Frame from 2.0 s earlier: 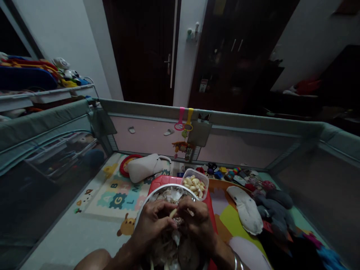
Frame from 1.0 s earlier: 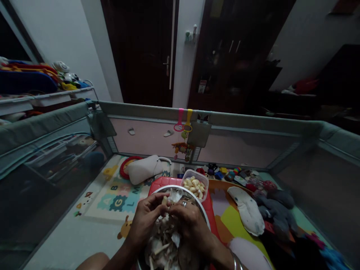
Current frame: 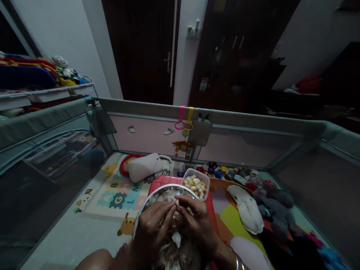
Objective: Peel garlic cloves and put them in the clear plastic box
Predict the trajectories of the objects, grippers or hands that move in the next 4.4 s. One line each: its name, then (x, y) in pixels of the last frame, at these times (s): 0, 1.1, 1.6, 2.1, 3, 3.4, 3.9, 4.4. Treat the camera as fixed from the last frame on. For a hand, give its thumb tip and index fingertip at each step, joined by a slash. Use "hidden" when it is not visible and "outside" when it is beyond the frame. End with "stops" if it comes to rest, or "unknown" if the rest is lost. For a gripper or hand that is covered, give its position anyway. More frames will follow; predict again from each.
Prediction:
garlic clove: (177, 202) (181, 199) (178, 203) (177, 206) (185, 199) (185, 197) (178, 205) (179, 202)
left hand: (170, 212)/(179, 205) (170, 207)/(173, 215) (171, 211)/(179, 206) (172, 210)/(179, 208) (170, 206)/(173, 212) (174, 210)/(178, 211) (176, 209)/(178, 208) (174, 207)/(178, 207)
right hand: (179, 206)/(174, 197) (185, 195)/(180, 193) (180, 206)/(176, 196) (180, 208)/(175, 200) (184, 198)/(183, 195) (188, 193)/(187, 198) (186, 195)/(181, 204) (182, 202)/(179, 201)

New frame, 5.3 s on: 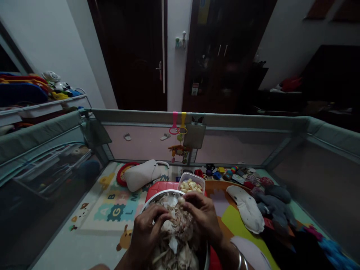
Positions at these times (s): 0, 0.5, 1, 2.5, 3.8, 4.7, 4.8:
garlic clove: hidden hidden hidden (176, 218) (171, 215) (166, 216) (166, 216)
left hand: (168, 212)/(169, 217) (160, 209)/(160, 208) (156, 208)/(158, 209) (172, 224)/(177, 215) (171, 218)/(175, 209) (168, 221)/(168, 203) (168, 224)/(169, 205)
right hand: (182, 201)/(184, 199) (196, 185)/(196, 180) (174, 226)/(172, 224) (174, 227)/(171, 207) (173, 223)/(171, 208) (173, 216)/(171, 216) (172, 216)/(170, 218)

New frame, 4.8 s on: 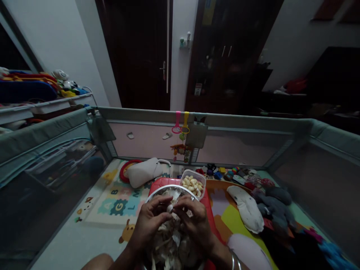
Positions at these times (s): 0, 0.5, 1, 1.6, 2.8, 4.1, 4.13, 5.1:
left hand: (172, 215)/(173, 198) (173, 218)/(174, 209) (175, 217)/(176, 210) (171, 204)/(169, 199) (173, 217)/(173, 208) (173, 209)/(173, 204) (173, 209)/(173, 204) (174, 209)/(174, 207)
right hand: (175, 207)/(174, 209) (176, 209)/(176, 213) (180, 211)/(177, 218) (176, 216)/(172, 221) (178, 209)/(178, 217) (177, 210)/(173, 212) (177, 211)/(173, 212) (179, 209)/(177, 216)

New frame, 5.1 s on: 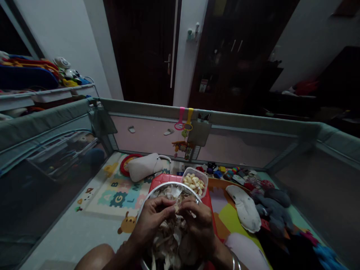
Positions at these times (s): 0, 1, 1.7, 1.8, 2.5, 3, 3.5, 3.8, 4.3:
garlic clove: (177, 207) (163, 194) (175, 203) (175, 204) (175, 205) (165, 195) (173, 204) (175, 204) (176, 208)
left hand: (176, 208)/(176, 205) (166, 192)/(162, 190) (177, 208)/(178, 197) (176, 209)/(177, 198) (176, 206)/(175, 195) (167, 194)/(165, 188) (174, 202)/(175, 197) (176, 207)/(179, 200) (177, 207)/(181, 202)
right hand: (181, 208)/(179, 215) (177, 221)/(170, 222) (182, 206)/(178, 208) (181, 207)/(178, 210) (180, 215)/(174, 215) (175, 220)/(173, 224) (180, 206)/(175, 206) (180, 207)/(176, 205) (180, 209)/(177, 214)

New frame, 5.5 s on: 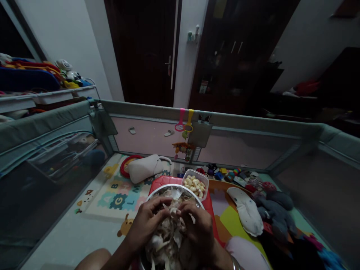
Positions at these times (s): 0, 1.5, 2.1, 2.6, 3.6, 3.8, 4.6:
garlic clove: (170, 209) (172, 210) (172, 210) (172, 212) (167, 201) (168, 202) (172, 210)
left hand: (171, 209)/(174, 201) (174, 213)/(174, 199) (172, 214)/(175, 198) (171, 215)/(174, 197) (168, 200)/(164, 197) (171, 201)/(165, 201) (175, 214)/(172, 209)
right hand: (184, 210)/(179, 218) (180, 212)/(176, 211) (179, 213)/(175, 214) (177, 216)/(176, 218) (175, 213)/(171, 206) (175, 214)/(172, 205) (181, 211)/(174, 210)

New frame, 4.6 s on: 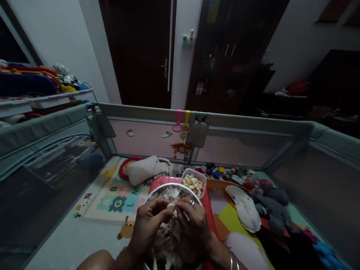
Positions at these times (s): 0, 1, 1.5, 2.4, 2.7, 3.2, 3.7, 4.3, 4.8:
garlic clove: (171, 207) (170, 204) (169, 204) (170, 208) (171, 209) (172, 211) (165, 197) (173, 205) (173, 207)
left hand: (174, 210)/(171, 206) (173, 204)/(174, 194) (171, 207)/(172, 189) (170, 212)/(169, 188) (168, 212)/(169, 189) (171, 215)/(171, 189) (167, 197)/(167, 190) (173, 204)/(174, 198) (173, 208)/(175, 203)
right hand: (179, 207)/(173, 206) (179, 207)/(174, 208) (183, 200)/(179, 202) (178, 206)/(175, 207) (178, 208)/(175, 211) (181, 211)/(179, 217) (178, 211)/(171, 214) (180, 206)/(176, 205) (180, 207)/(177, 208)

